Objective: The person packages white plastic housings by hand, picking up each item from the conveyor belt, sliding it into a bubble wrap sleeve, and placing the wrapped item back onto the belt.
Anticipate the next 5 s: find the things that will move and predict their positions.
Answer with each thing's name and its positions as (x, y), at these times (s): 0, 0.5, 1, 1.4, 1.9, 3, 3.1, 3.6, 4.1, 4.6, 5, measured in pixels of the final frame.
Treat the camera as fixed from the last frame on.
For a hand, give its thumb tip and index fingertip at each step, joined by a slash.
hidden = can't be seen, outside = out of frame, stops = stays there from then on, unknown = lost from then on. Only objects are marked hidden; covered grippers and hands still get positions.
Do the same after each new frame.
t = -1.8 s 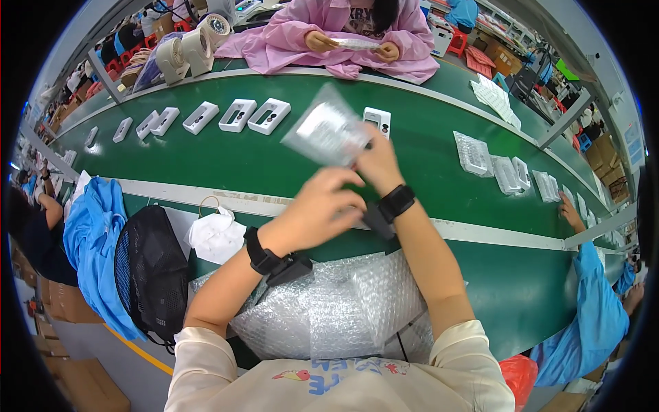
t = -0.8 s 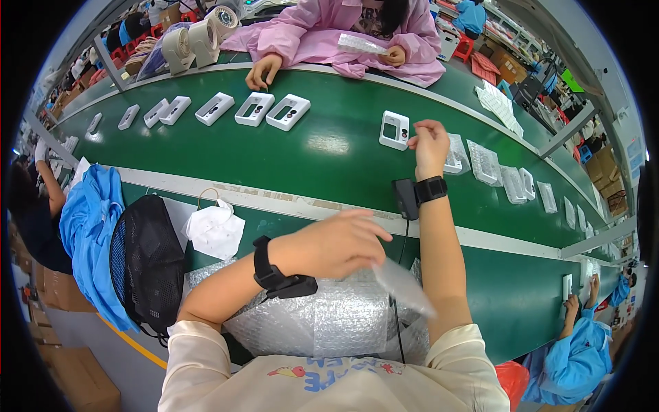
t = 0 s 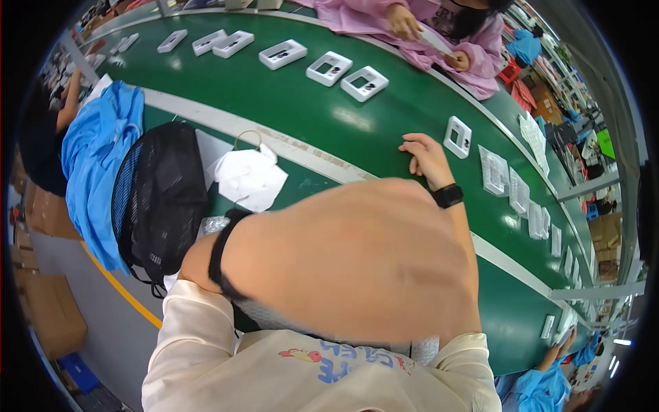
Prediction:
white plastic housing: (364, 83) (364, 83) (393, 121) (419, 143) (449, 154) (442, 154) (441, 156) (434, 165) (420, 160) (443, 159) (473, 160)
bubble wrap sleeve: (413, 246) (413, 246) (413, 246) (413, 246) (413, 246) (343, 148) (344, 149) (344, 136) (388, 137) (416, 151) (467, 153)
left hand: (424, 326)/(443, 301) (417, 397)/(367, 409) outside (355, 393)/(329, 405) (410, 172)/(406, 162) (354, 175)/(358, 170) (354, 177)/(358, 171) (355, 158)/(347, 156) (381, 167)/(381, 162) (392, 188)/(396, 182) (340, 112)/(340, 100)
right hand: (407, 146)/(402, 141) (360, 107)/(365, 100) (412, 125)/(413, 119) (436, 156)/(432, 143) (455, 170)/(452, 154) (432, 165)/(432, 150) (429, 165)/(429, 150) (408, 167)/(414, 152) (395, 170)/(401, 154) (399, 161)/(408, 150) (451, 162)/(454, 162)

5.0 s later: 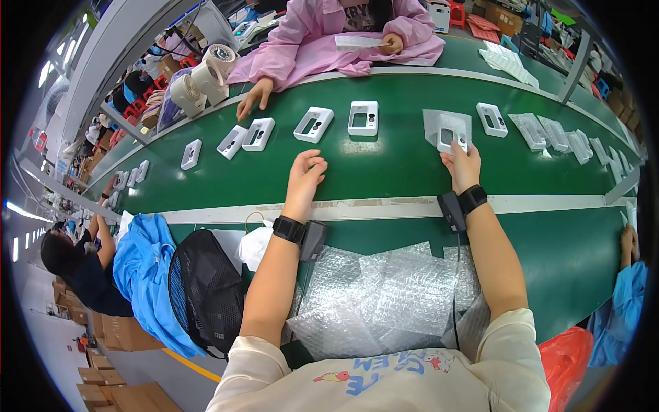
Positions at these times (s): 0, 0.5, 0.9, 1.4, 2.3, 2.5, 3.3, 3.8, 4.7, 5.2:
white plastic housing: (452, 134) (473, 138) stops
bubble wrap sleeve: (447, 130) (471, 137) stops
white plastic housing: (314, 124) (314, 124) (317, 135) (373, 163) (397, 152) (400, 149) (394, 154) (381, 179) (373, 177) (363, 180)
bubble wrap sleeve: (417, 291) (417, 291) (417, 291) (417, 291) (415, 285) (421, 227) (360, 175) (336, 176) (358, 163) (358, 176)
left hand: (325, 164)/(322, 153) (321, 148)/(312, 131) (322, 155)/(321, 142) (383, 190)/(385, 181) (400, 268)/(405, 252) (390, 226)/(392, 214) (342, 207)/(340, 200) (342, 189)/(338, 189) (365, 189)/(360, 188) (357, 182)/(353, 180)
right hand: (454, 142)/(458, 139) (420, 156)/(418, 153) (411, 160)/(408, 158) (392, 178)/(386, 161) (413, 168)/(404, 146) (414, 164)/(404, 144) (410, 162)/(401, 148) (392, 177)/(387, 162) (378, 184)/(381, 170) (376, 179)/(376, 168)

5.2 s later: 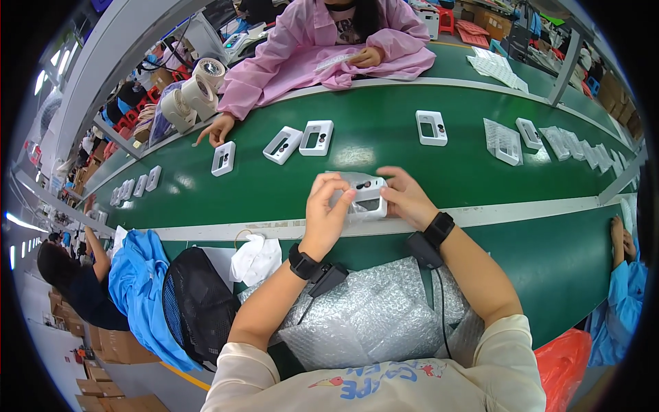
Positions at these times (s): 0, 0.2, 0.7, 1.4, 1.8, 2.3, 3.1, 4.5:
white plastic housing: (360, 198) (355, 208) (354, 173) (355, 164) stops
bubble wrap sleeve: (352, 195) (355, 204) (358, 168) stops
white plastic housing: (283, 144) (283, 144) (283, 144) (283, 144) (274, 153) (316, 184) (351, 171) (342, 174)
bubble wrap sleeve: hidden hidden (336, 300) (336, 300) (336, 300) (336, 300) (340, 292) (280, 239)
left hand: (356, 194)/(351, 190) (369, 210)/(366, 203) (295, 170)/(286, 151) (293, 171)/(283, 161) (294, 173)/(286, 166) (334, 201)/(323, 198) (364, 297)/(389, 273) (325, 256)/(339, 243)
right hand: (379, 188)/(379, 174) (373, 202)/(368, 191) (396, 173)/(402, 160) (399, 176)/(407, 159) (378, 183)/(377, 179) (357, 191)/(349, 184) (375, 186)/(369, 172) (371, 184)/(366, 174)

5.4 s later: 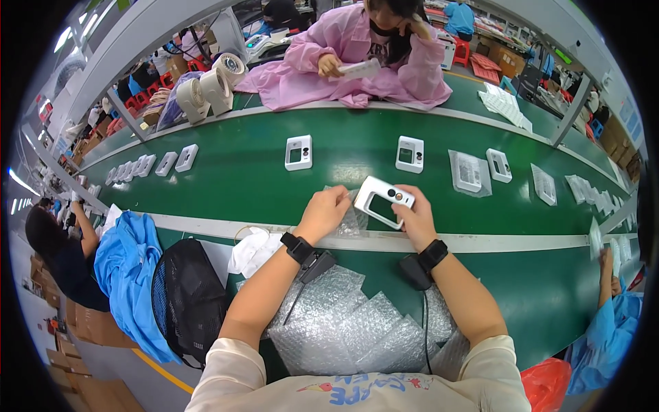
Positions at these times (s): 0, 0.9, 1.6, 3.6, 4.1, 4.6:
white plastic housing: (384, 202) (372, 213) (358, 204) (390, 163) stops
bubble wrap sleeve: (345, 214) (352, 205) (350, 199) (394, 164) stops
left hand: (347, 202)/(343, 201) (369, 212)/(365, 208) (375, 218)/(376, 215) (319, 184)/(322, 182) unknown
right hand: (393, 205)/(393, 189) (378, 215)/(384, 199) (375, 212)/(376, 200) (406, 188)/(399, 185) (397, 190)/(390, 187) unknown

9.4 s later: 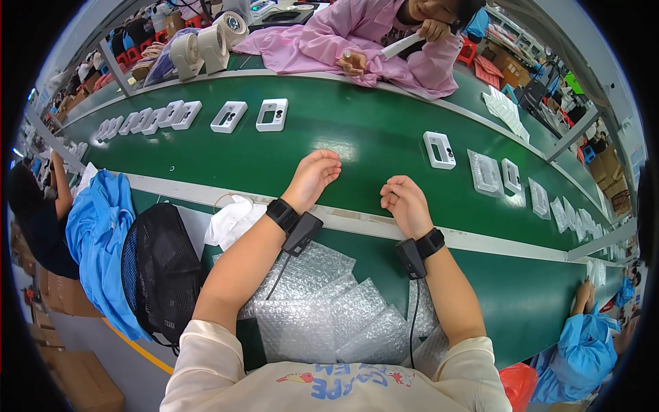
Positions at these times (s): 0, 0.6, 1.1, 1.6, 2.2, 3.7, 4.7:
white plastic housing: (272, 114) (272, 114) (276, 115) (291, 137) (378, 176) (376, 167) (352, 171)
bubble wrap sleeve: (317, 273) (317, 273) (317, 273) (317, 273) (317, 273) (320, 184) (337, 151)
left hand: (333, 160)/(335, 157) (288, 152)/(285, 134) (281, 142)/(278, 123) (295, 145)/(296, 136) (370, 204)/(380, 184) (334, 197)/(338, 193) (344, 175)/(341, 171)
right hand: (396, 185)/(391, 183) (396, 185)/(392, 183) (391, 189)/(387, 186) (389, 186)/(384, 182) (386, 180)/(382, 174) (411, 170)/(394, 185) (375, 178)/(365, 186)

